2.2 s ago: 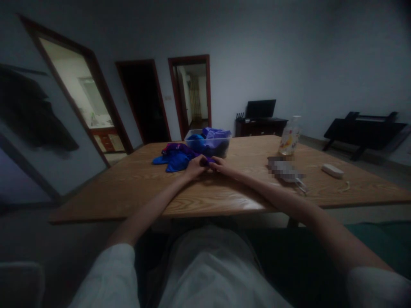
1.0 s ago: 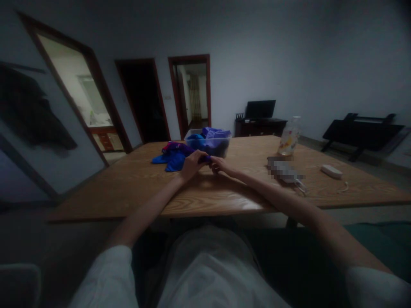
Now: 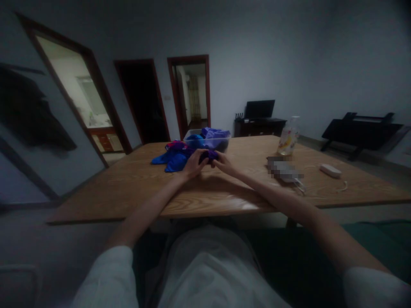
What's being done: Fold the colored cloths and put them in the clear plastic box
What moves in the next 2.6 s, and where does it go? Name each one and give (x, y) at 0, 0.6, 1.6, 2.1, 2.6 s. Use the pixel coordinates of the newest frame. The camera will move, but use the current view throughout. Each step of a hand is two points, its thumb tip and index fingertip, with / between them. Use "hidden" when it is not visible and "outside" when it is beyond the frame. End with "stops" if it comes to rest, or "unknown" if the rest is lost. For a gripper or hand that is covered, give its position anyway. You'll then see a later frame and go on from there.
purple cloth with pink pattern: (207, 156) (207, 159) (208, 161) (208, 166) (206, 169)
left hand: (208, 159)/(208, 152) (211, 163)/(208, 154) (212, 160)/(209, 152) (211, 165)/(210, 158) (209, 163)/(211, 163)
right hand: (212, 161)/(211, 159) (210, 164)/(212, 161) (213, 149)/(204, 154) (211, 156)/(207, 159) (210, 163)/(211, 159)

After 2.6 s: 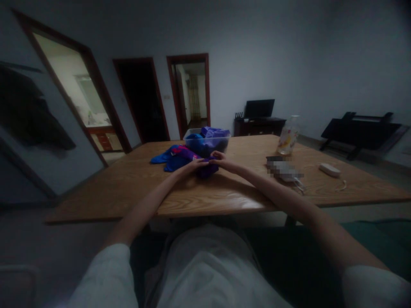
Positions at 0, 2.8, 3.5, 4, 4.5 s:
right hand: (209, 162)/(211, 158) (202, 165)/(196, 155) (209, 167)/(206, 160) (216, 168)/(209, 161) (210, 164)/(209, 160)

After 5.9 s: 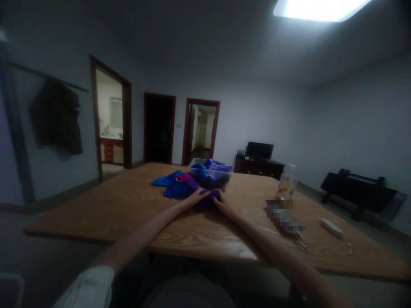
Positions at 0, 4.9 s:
left hand: (210, 193)/(210, 194) (218, 227)/(223, 212)
right hand: (213, 198)/(212, 193) outside

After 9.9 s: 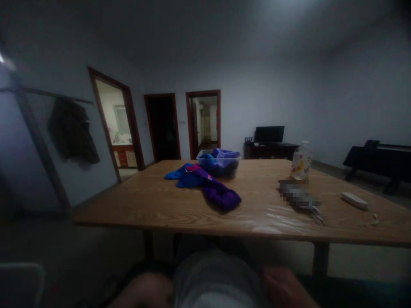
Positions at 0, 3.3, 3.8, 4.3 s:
purple cloth with pink pattern: (216, 192) (215, 181) stops

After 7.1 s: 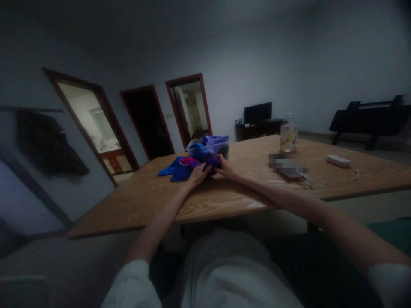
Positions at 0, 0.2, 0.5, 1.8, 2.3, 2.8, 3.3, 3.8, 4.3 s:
left hand: (212, 167)/(210, 166) (212, 167)/(210, 168) (213, 168)/(211, 169) (210, 166)/(212, 156) (208, 169)/(213, 157) (209, 164)/(212, 163) (209, 166)/(207, 165) (207, 165)/(207, 160) (212, 167)/(210, 161)

